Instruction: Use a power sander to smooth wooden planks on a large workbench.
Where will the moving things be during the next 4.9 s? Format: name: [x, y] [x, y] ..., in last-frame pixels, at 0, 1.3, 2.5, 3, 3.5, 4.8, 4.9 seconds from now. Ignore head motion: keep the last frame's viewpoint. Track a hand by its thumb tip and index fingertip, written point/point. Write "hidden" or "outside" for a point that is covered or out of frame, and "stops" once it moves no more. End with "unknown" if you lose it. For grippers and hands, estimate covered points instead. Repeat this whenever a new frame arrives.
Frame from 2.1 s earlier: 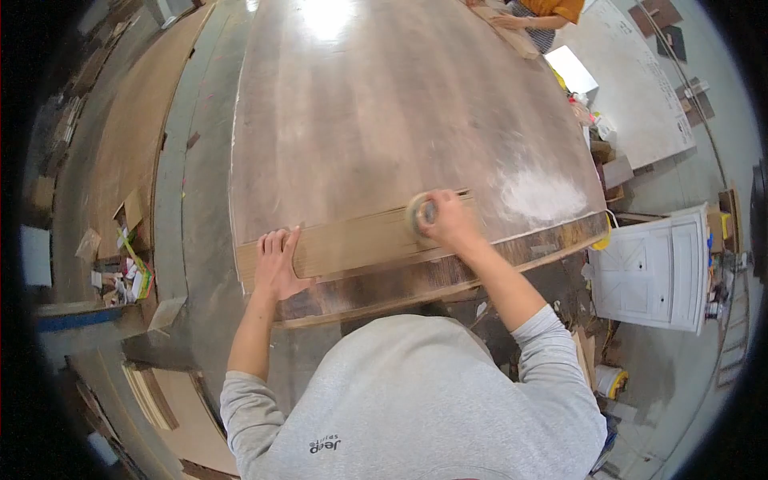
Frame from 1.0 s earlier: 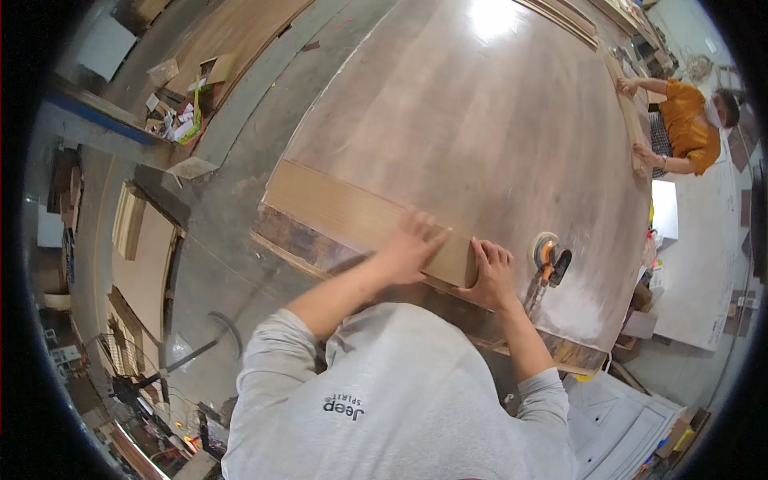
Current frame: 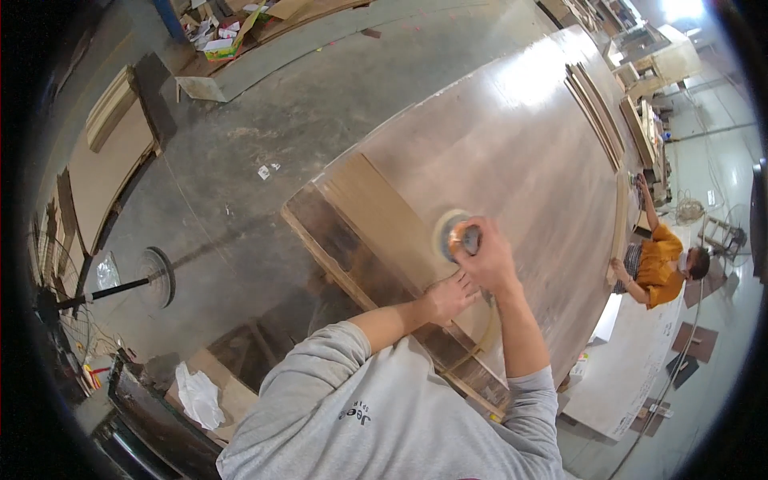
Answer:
orange and black pneumatic orbital sander: [460, 238] [367, 216] [364, 171] [391, 186] [354, 182] [358, 165] [349, 166]
bundle of thin wooden planks: [402, 242] [422, 253] [419, 249] [406, 246] [398, 251] [394, 247] [391, 247]
left hand: [451, 321]/[478, 290] [474, 295]/[483, 289] [482, 307]/[489, 300] [471, 313]/[482, 298] [476, 299]/[483, 291] [476, 312]/[486, 297] [475, 308]/[489, 291]
right hand: [462, 240]/[473, 222] [369, 224]/[370, 206] [369, 193]/[370, 172] [395, 201]/[402, 183] [359, 192]/[362, 171] [366, 174]/[374, 150] [356, 175]/[363, 150]

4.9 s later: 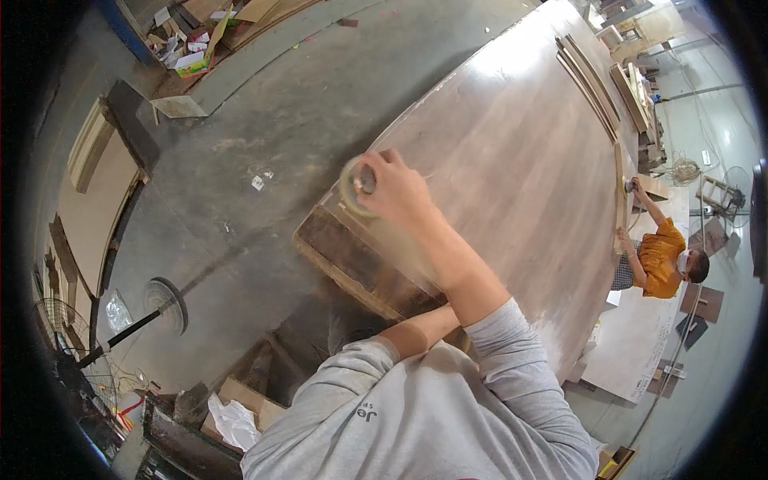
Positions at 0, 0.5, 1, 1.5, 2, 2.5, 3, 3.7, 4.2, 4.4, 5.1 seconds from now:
orange and black pneumatic orbital sander: [362, 184] [436, 255] [381, 205] [556, 272] [534, 344] [540, 348] stops
bundle of thin wooden planks: [406, 250] [420, 245] [429, 257] [423, 252] [433, 259] [489, 273] [511, 202] [432, 246] [440, 251] stops
left hand: [495, 302]/[506, 284] [491, 302]/[503, 282] [481, 307]/[499, 284] [468, 318]/[496, 283] [456, 312]/[494, 283] [497, 311]/[540, 269] [520, 243]/[522, 186] [411, 256]/[435, 214] [363, 201]/[363, 154] [359, 188]/[344, 146] [366, 185]/[365, 143]
right hand: [371, 192]/[375, 163] [428, 263]/[435, 242] [381, 215]/[387, 188] [549, 268]/[562, 264] [532, 337]/[544, 336] [546, 355]/[559, 356] [489, 294]/[542, 219] [432, 276]/[450, 223] [442, 282]/[472, 243] [442, 282]/[471, 240] [445, 286]/[472, 247]

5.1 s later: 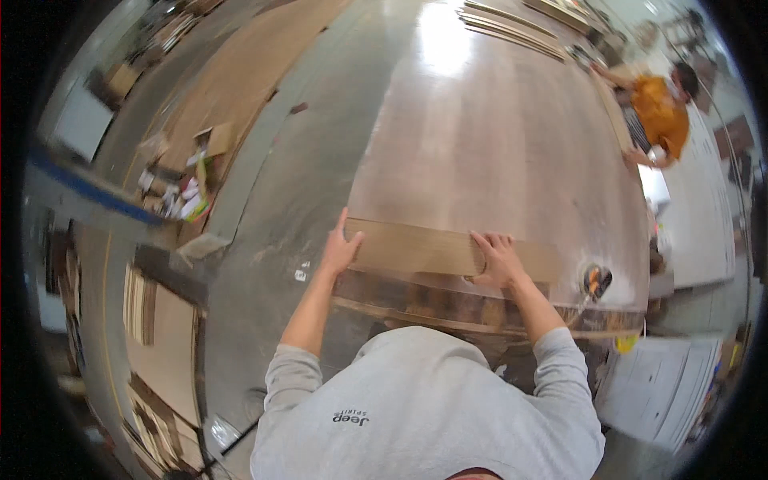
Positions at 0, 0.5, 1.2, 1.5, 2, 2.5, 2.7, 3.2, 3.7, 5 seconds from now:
orange and black pneumatic orbital sander: [595, 281] [595, 281] [588, 276] [566, 273] [517, 260] [510, 254] [523, 246] [513, 238] [535, 243] [549, 268]
left hand: [361, 236]/[342, 206] [439, 275]/[445, 230] [433, 277]/[444, 231] [435, 278]/[445, 231] stops
right hand: [472, 277]/[474, 232] [471, 278]/[480, 234] [588, 268]/[603, 265] [572, 266]/[581, 264] [514, 257]/[526, 248] [510, 252]/[525, 243] [519, 242]/[533, 233] [506, 235]/[520, 224] [522, 237]/[534, 226] [544, 263]/[557, 255]

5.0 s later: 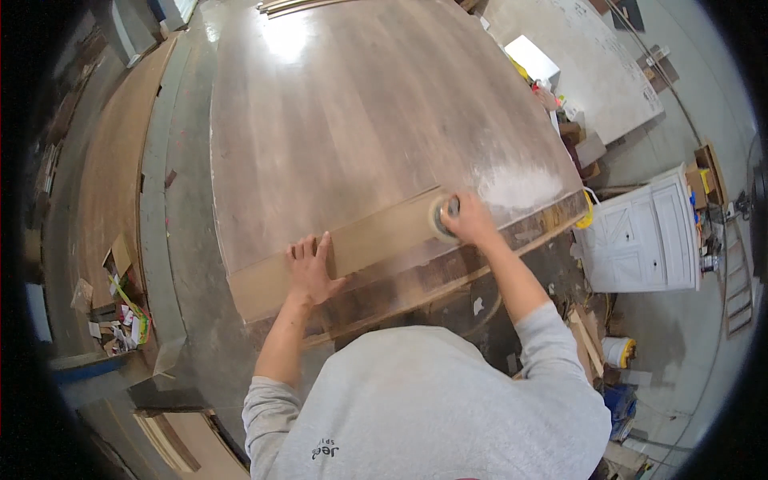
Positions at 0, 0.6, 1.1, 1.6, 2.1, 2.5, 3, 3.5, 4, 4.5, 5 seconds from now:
orange and black pneumatic orbital sander: [448, 214] [439, 197] [460, 226] [361, 230] [349, 222] [380, 227] [402, 222] [498, 193] [475, 178] [475, 178] [473, 168]
left hand: [345, 278]/[325, 234] [344, 278]/[326, 233] [344, 278]/[326, 235] [344, 276]/[325, 229] [349, 273]/[327, 224] [353, 269]/[328, 222] [351, 269]/[327, 219] [346, 275]/[324, 226] [340, 284]/[318, 234] [421, 239]/[402, 197] [432, 232]/[412, 190]
right hand: [443, 209]/[455, 193] [433, 194]/[443, 180] [457, 221]/[467, 205] [365, 231]/[368, 210] [348, 223]/[355, 199] [377, 229]/[384, 205] [400, 219]/[409, 200] [491, 188]/[502, 174] [428, 240]/[406, 197] [434, 228]/[412, 191] [467, 164]/[476, 143]

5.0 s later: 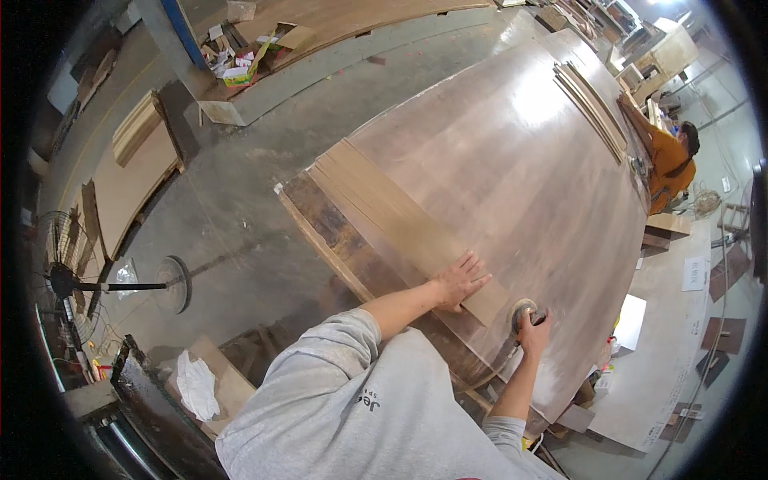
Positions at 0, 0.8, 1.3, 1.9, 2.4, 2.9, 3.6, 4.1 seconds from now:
orange and black pneumatic orbital sander: [527, 318] [406, 230] [414, 226] [335, 183] [336, 175] [443, 240] [377, 178] [350, 154]
bundle of thin wooden planks: [408, 228] [407, 229] [421, 241] [410, 235] [414, 234] [421, 236] stops
left hand: [459, 309]/[488, 273] [478, 323]/[490, 303] [490, 310]/[499, 295] [480, 282]/[492, 278] [484, 282]/[493, 275] [494, 298]/[504, 286] [484, 291]/[487, 284] [499, 291]/[502, 281]
right hand: [528, 311]/[548, 309] [407, 236]/[412, 219] [414, 235]/[419, 217] [339, 188]/[343, 173] [339, 183]/[343, 168] [441, 244]/[449, 227] [376, 183]/[384, 168] [352, 159]/[362, 144]

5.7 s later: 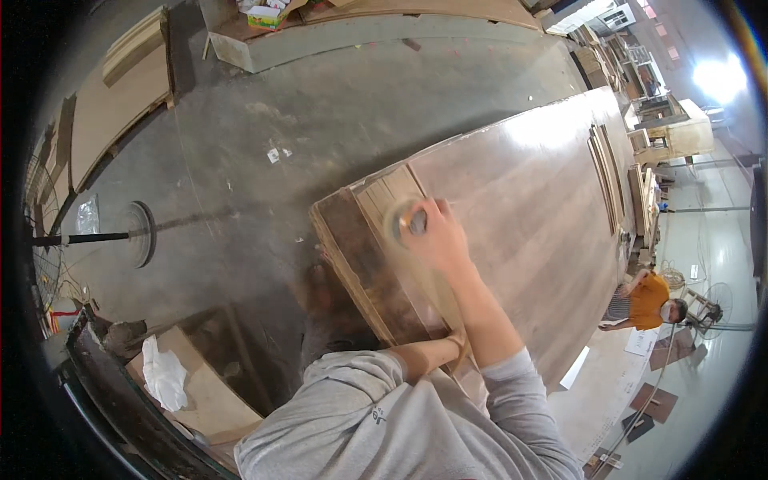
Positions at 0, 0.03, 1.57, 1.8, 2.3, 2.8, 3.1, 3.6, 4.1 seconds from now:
orange and black pneumatic orbital sander: [410, 223] [416, 234] [458, 293] [443, 276] [444, 303] [448, 283] [463, 286] [443, 234] [451, 247]
bundle of thin wooden planks: [416, 252] [416, 253] [415, 261] [410, 255] [410, 258] [415, 258] [400, 257] [407, 260] [407, 257]
left hand: [485, 332]/[494, 319] [484, 332]/[493, 319] [475, 344]/[491, 326] [474, 342]/[491, 325] [471, 336]/[489, 323] [476, 317]/[488, 313] [467, 342]/[478, 327] [467, 335]/[478, 326] [466, 346]/[473, 332]
right hand: [403, 217]/[414, 203] [408, 230]/[418, 216] [447, 295]/[455, 280] [438, 282]/[449, 266] [437, 306]/[448, 290] [440, 287]/[452, 272] [456, 286]/[467, 274] [435, 237]/[446, 218] [449, 248]/[460, 234]

